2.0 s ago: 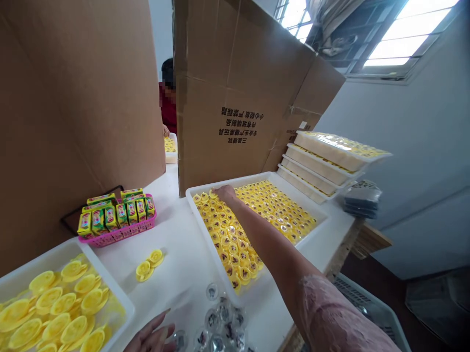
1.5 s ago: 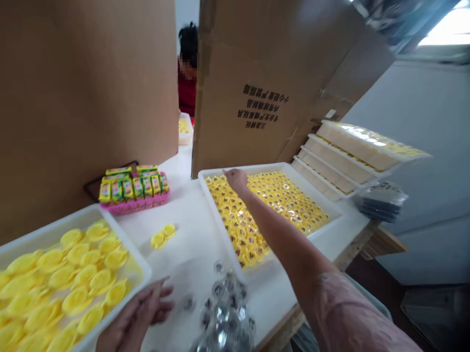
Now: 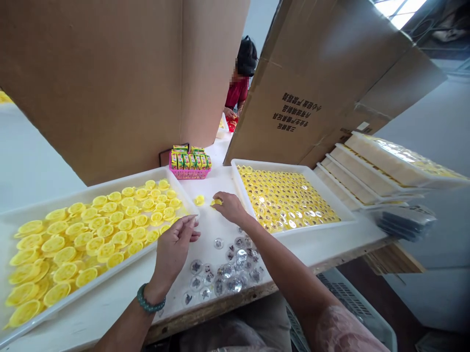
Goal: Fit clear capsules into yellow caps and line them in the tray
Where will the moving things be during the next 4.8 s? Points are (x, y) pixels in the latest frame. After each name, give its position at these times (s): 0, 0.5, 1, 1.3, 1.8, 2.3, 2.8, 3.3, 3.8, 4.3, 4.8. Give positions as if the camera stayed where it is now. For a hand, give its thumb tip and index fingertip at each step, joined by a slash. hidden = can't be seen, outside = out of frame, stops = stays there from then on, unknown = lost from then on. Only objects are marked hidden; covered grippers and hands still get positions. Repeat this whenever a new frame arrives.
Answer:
yellow plastic cap: (217, 202) (199, 221) (177, 219) (175, 220) (158, 210) (157, 213) (163, 212) (197, 231) (203, 240) stops
left hand: (196, 222)/(197, 217) (198, 219)/(201, 213) (166, 212)/(177, 206) (169, 216)/(178, 208) (149, 208)/(154, 202) (149, 209)/(154, 205) (161, 210)/(165, 207) (190, 225)/(198, 220) (207, 234)/(208, 230) (206, 231)/(208, 229) (204, 229)/(210, 227)
right hand: (213, 207)/(212, 200) (222, 205)/(215, 199) (216, 207)/(208, 207) (188, 205)/(179, 206) (181, 209)/(181, 212) (178, 210)/(181, 213) (170, 208)/(162, 210) (213, 225)/(210, 224) (217, 246)/(213, 245) (226, 236)/(222, 226) (225, 236)/(223, 226)

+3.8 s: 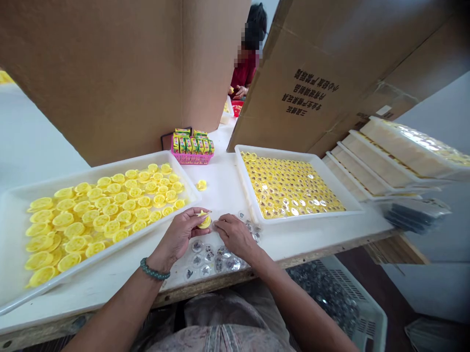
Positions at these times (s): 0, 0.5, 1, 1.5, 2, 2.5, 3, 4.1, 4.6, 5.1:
yellow plastic cap: (204, 221) (203, 220) (204, 219) (208, 220) (210, 218) (208, 217) (207, 219) (224, 223) (266, 151) hidden
clear round capsule: hidden (225, 222) (216, 223) (209, 220) (211, 217) (211, 218) (210, 220) (224, 221) hidden hidden
left hand: (208, 215)/(209, 212) (206, 213)/(209, 211) (204, 211)/(211, 209) (209, 215)/(213, 207) (209, 213)/(214, 206) (215, 221)/(216, 210) (214, 220)/(213, 215) (235, 225)/(218, 200) unknown
right hand: (218, 228)/(214, 227) (227, 218)/(223, 209) (226, 217)/(224, 208) (214, 218)/(210, 214) (219, 218)/(213, 212) (216, 226)/(210, 211) (213, 227)/(209, 211) (224, 222)/(224, 220) (271, 142)/(270, 145) (260, 142)/(260, 145)

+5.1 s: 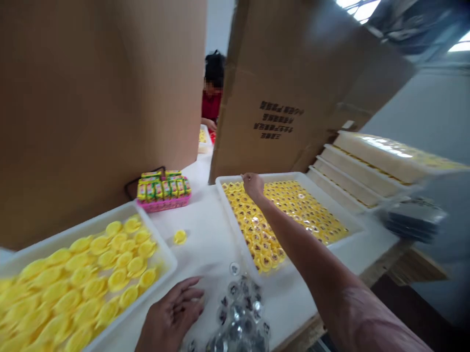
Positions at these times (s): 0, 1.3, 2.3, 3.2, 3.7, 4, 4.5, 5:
yellow plastic cap: (180, 237) (166, 236) (136, 269) (123, 278) (115, 284) (110, 282) (123, 283) (163, 303)
right hand: (239, 175)/(240, 176) (164, 252)/(160, 234) (182, 258)/(180, 253) (150, 255)/(153, 259) (145, 264)/(155, 264) (149, 262)/(156, 264) (130, 274)/(126, 275) (194, 317)/(191, 315)

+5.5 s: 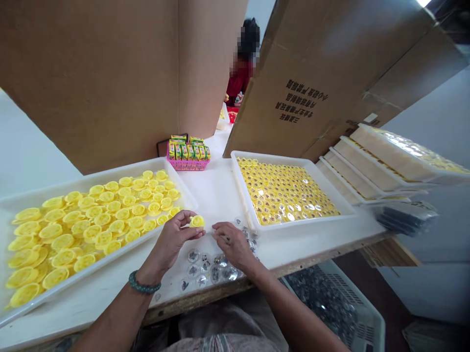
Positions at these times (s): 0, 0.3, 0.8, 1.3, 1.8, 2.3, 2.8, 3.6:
yellow plastic cap: (197, 222) (198, 224) (201, 228) (201, 228) (201, 226) (202, 227) (205, 231) (204, 234)
clear round capsule: hidden (217, 227) (217, 234) (221, 224) (218, 226) (208, 227) (207, 231) (206, 235)
left hand: (204, 229)/(197, 217) (205, 230)/(199, 218) (207, 237)/(206, 225) (207, 237)/(205, 224) (208, 234)/(206, 223) (209, 232)/(208, 223) (209, 237)/(215, 224) (211, 242)/(217, 227)
right hand: (216, 236)/(215, 240) (221, 224)/(223, 219) (220, 232)/(222, 224) (226, 224)/(227, 216) (221, 223)/(223, 220) (213, 227)/(215, 225) (209, 229)/(211, 228) (210, 233)/(212, 232)

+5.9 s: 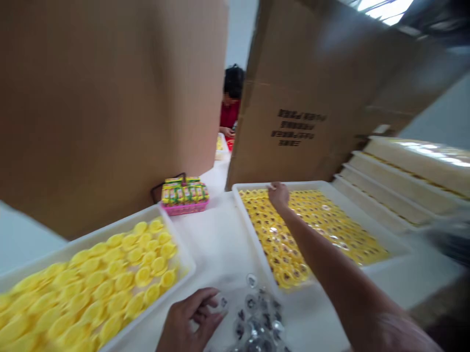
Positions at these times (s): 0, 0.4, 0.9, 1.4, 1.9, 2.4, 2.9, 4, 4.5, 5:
yellow plastic cap: hidden hidden (147, 227) (148, 282) (185, 313) (195, 312) (196, 314) (197, 309) (207, 315) hidden
clear round capsule: hidden hidden hidden hidden (216, 315) (221, 314) (203, 321) (201, 314) (210, 320) hidden
right hand: (266, 188)/(267, 186) (162, 224)/(159, 229) (147, 234)/(148, 227) (152, 290)/(144, 272) (217, 308)/(210, 299) (219, 312)/(215, 300) (208, 325)/(212, 311) (204, 307)/(205, 302) (205, 316)/(204, 303) unknown

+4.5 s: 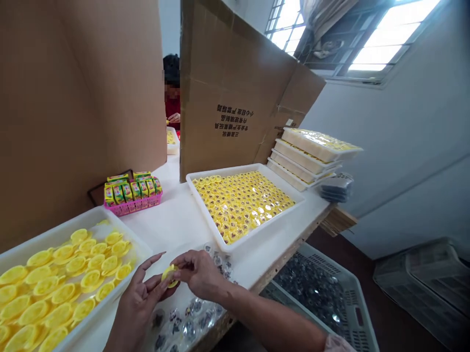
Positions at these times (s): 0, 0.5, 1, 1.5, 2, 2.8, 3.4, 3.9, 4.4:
yellow plastic cap: hidden hidden hidden hidden (84, 242) (90, 243) (74, 243) (119, 287) (135, 285)

